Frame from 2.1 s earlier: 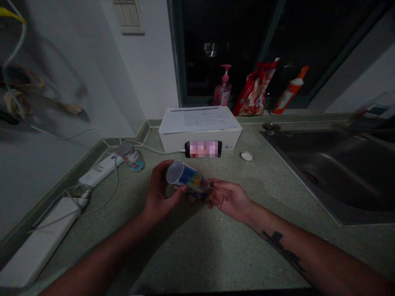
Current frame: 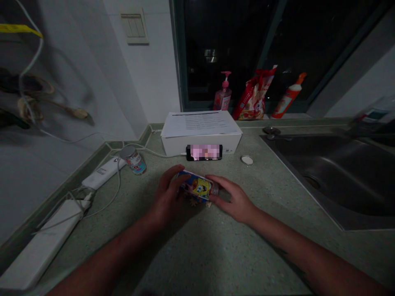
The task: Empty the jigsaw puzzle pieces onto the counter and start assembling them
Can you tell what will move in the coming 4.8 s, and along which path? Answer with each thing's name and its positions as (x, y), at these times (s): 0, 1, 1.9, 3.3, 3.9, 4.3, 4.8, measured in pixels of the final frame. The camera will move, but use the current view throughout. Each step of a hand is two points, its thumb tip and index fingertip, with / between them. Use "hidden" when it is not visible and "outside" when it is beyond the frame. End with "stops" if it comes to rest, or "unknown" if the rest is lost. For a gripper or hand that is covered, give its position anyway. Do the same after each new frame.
blue cartoon puzzle canister: (199, 187) (243, 154) stops
pile of jigsaw pieces: (197, 201) (197, 201) (202, 194) (195, 193) stops
left hand: (179, 186)/(189, 177) (189, 191)/(194, 178) (191, 190)/(195, 186) (178, 176)/(181, 176) (167, 166)/(167, 168) (170, 172)/(170, 173) (172, 174)/(172, 175)
right hand: (208, 196)/(206, 175) (241, 151)/(249, 139) (213, 184)/(207, 171) (213, 184)/(208, 180) (217, 176)/(212, 174) (202, 175)/(201, 174) (199, 181)/(197, 174)

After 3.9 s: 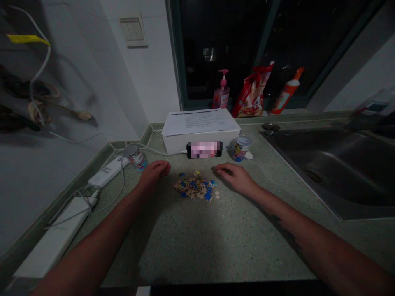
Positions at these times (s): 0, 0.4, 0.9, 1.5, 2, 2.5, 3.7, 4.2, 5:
left hand: (169, 163)/(168, 166) (172, 169)/(171, 170) (173, 171)/(173, 172) (179, 175)/(180, 173) (186, 177)/(185, 175) (176, 173)/(177, 171) (172, 176)/(175, 172) (172, 176)/(175, 173) (181, 181)/(185, 180)
right hand: (217, 172)/(212, 171) (202, 171)/(202, 171) (200, 177)/(197, 171) (201, 176)/(195, 171) (197, 180)/(189, 175) (197, 180)/(191, 176) (200, 180)/(196, 181) (209, 172)/(205, 173) (199, 175)/(193, 174)

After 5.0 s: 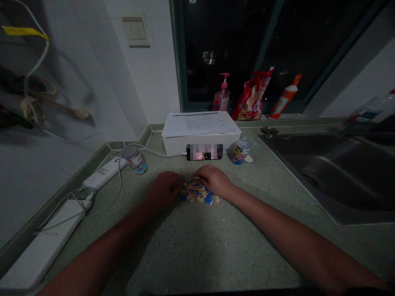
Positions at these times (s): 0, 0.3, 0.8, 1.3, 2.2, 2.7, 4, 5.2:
left hand: (180, 184)/(184, 182) (183, 183)/(185, 178) (185, 184)/(187, 181) (180, 180)/(183, 177) (189, 172)/(191, 172) (175, 187)/(177, 188) (180, 192)/(184, 191) (167, 180)/(170, 178)
right hand: (199, 178)/(193, 177) (199, 175)/(192, 174) (196, 183)/(189, 176) (216, 168)/(211, 167) (222, 184)/(217, 183) (216, 190)/(214, 192) (212, 185)/(208, 187) (224, 178)/(223, 180)

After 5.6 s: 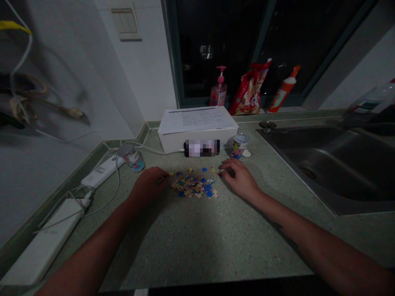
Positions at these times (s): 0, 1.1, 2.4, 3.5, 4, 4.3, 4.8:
left hand: (166, 178)/(168, 178) (168, 182)/(171, 182) (176, 189)/(178, 189) (193, 210)/(194, 213) (176, 187)/(178, 188) (182, 196)/(185, 194) (187, 196)/(189, 196)
right hand: (224, 171)/(221, 170) (224, 172)/(218, 170) (217, 188)/(213, 187) (218, 186)/(217, 190) (219, 186)/(218, 188) (218, 184)/(216, 183) (218, 183)/(214, 184)

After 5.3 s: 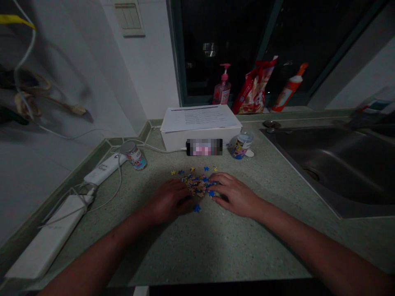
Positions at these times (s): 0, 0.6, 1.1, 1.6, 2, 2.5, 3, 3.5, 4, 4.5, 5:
left hand: (193, 202)/(194, 201) (190, 198)/(194, 197) (194, 200)/(196, 198) (198, 205)/(200, 208) (196, 211)/(193, 217) (207, 218)/(204, 219) (185, 189)/(186, 190) (194, 200)/(203, 198) (196, 199)/(203, 195) (200, 199)/(203, 199) (197, 192)/(200, 191)
right hand: (213, 197)/(207, 192) (212, 198)/(210, 198) (211, 194)/(209, 195) (204, 206)/(203, 206) (219, 189)/(216, 191) (217, 195)/(214, 198) (213, 199)/(208, 200) (212, 193)/(207, 195) (214, 189)/(208, 191) stops

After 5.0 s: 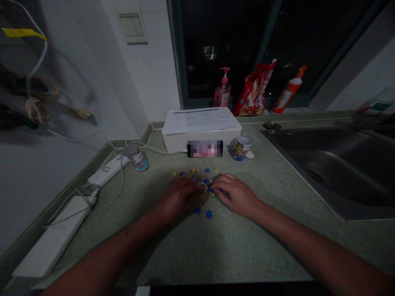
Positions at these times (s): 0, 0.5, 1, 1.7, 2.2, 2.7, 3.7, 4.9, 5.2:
left hand: (198, 193)/(201, 193) (186, 189)/(187, 188) (194, 194)/(198, 189) (192, 189)/(193, 189) (193, 192)/(196, 193) (191, 201)/(194, 206) (189, 189)/(192, 191) (180, 183)/(184, 182) (178, 181)/(181, 180)
right hand: (216, 189)/(210, 191) (216, 189)/(210, 190) (215, 191)/(209, 192) (214, 192)/(208, 193) (207, 202)/(199, 195) (206, 200)/(198, 192) (213, 190)/(203, 178) (214, 190)/(208, 182) (224, 175)/(218, 166)

